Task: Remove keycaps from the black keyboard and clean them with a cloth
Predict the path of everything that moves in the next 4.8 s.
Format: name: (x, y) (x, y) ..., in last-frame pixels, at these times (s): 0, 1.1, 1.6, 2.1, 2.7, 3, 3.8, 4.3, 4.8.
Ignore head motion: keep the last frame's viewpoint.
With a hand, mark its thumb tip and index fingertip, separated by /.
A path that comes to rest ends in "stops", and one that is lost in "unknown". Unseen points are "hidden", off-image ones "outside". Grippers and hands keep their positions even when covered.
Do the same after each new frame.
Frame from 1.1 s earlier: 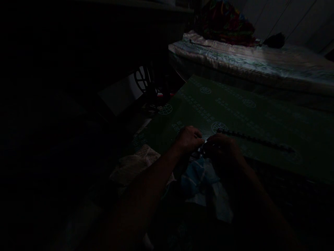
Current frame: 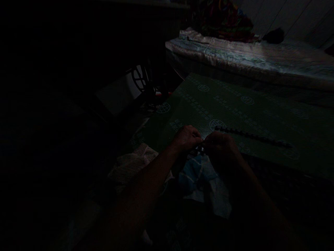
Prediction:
blue and white cloth: (202, 183) (202, 183) (202, 183) (202, 183) (202, 183) (202, 183) (202, 183) (199, 168) (202, 146)
black keycap: (217, 128) (217, 128) (217, 128) (213, 128) (209, 127) (206, 132) (206, 136) (204, 135) hidden
left hand: (202, 140)/(201, 142) (206, 141)/(202, 140) (203, 139)/(201, 140) (202, 137)/(200, 140) (204, 130)/(202, 132) (208, 132)/(206, 136) (205, 133)/(204, 132) (204, 134)/(203, 131) (206, 137)/(204, 134)
right hand: (204, 145)/(206, 145) (215, 133)/(215, 130) (234, 126)/(231, 125) (220, 127)/(218, 129) (210, 129)/(210, 128) (206, 136)/(206, 133) (209, 145)/(208, 136) (206, 162)/(200, 163) (209, 148)/(201, 132)

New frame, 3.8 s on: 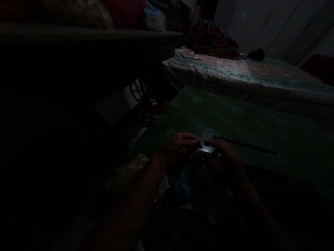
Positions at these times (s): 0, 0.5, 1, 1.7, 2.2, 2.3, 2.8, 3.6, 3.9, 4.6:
blue and white cloth: (195, 192) (195, 176) (197, 155) (202, 151) (202, 149) (203, 149) (202, 148) (203, 148) (203, 149) (205, 160)
left hand: (199, 143)/(199, 142) (198, 143)/(197, 141) (200, 146)/(199, 144) (203, 145)/(203, 138) (202, 141)/(199, 138) (203, 142)/(200, 138) (204, 140)/(201, 138) (204, 138)/(199, 136) (206, 141)/(201, 139) (206, 143)/(203, 141)
right hand: (203, 154)/(202, 145) (201, 171)/(196, 172) (203, 157)/(196, 142) (206, 149)/(202, 145) (206, 151)/(200, 141) (207, 151)/(201, 140) (207, 149)/(200, 140) (204, 151)/(199, 136) (208, 148)/(202, 138) (209, 145)/(206, 139)

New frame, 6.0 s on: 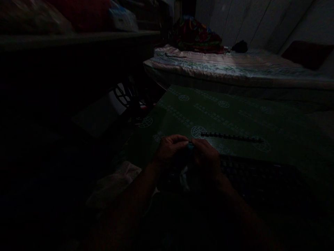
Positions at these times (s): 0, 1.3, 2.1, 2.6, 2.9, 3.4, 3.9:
right hand: (194, 148)/(188, 142) (194, 150)/(188, 144) (193, 149)/(189, 144) (191, 149)/(192, 144) (193, 146)/(193, 144) (194, 139)/(197, 136) (194, 139)/(192, 139)

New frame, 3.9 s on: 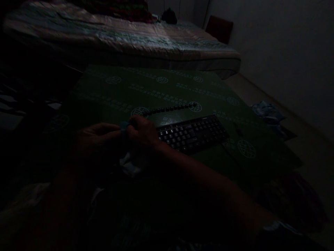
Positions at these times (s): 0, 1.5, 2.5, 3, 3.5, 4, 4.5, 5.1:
blue and white cloth: (130, 155) (131, 154) (130, 156) (129, 158) (129, 163) (125, 170) (123, 172) (126, 171)
left hand: (123, 133)/(119, 130) (125, 133)/(119, 126) (122, 130)/(117, 127) (121, 131)/(117, 129) (118, 133)/(115, 132) (116, 137)/(114, 137) (114, 139)/(113, 140) (113, 140)/(109, 139)
right hand: (127, 126)/(126, 127) (124, 124)/(126, 124) (120, 128)/(117, 127) (120, 132)/(118, 130) (122, 135)/(121, 134) (121, 142)/(118, 141) (118, 145)/(112, 142) (121, 142)/(118, 139)

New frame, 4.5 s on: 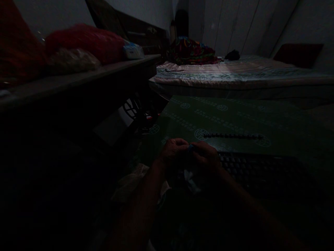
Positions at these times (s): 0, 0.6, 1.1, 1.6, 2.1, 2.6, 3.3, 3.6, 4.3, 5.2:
right hand: (192, 152)/(188, 148) (193, 150)/(190, 146) stops

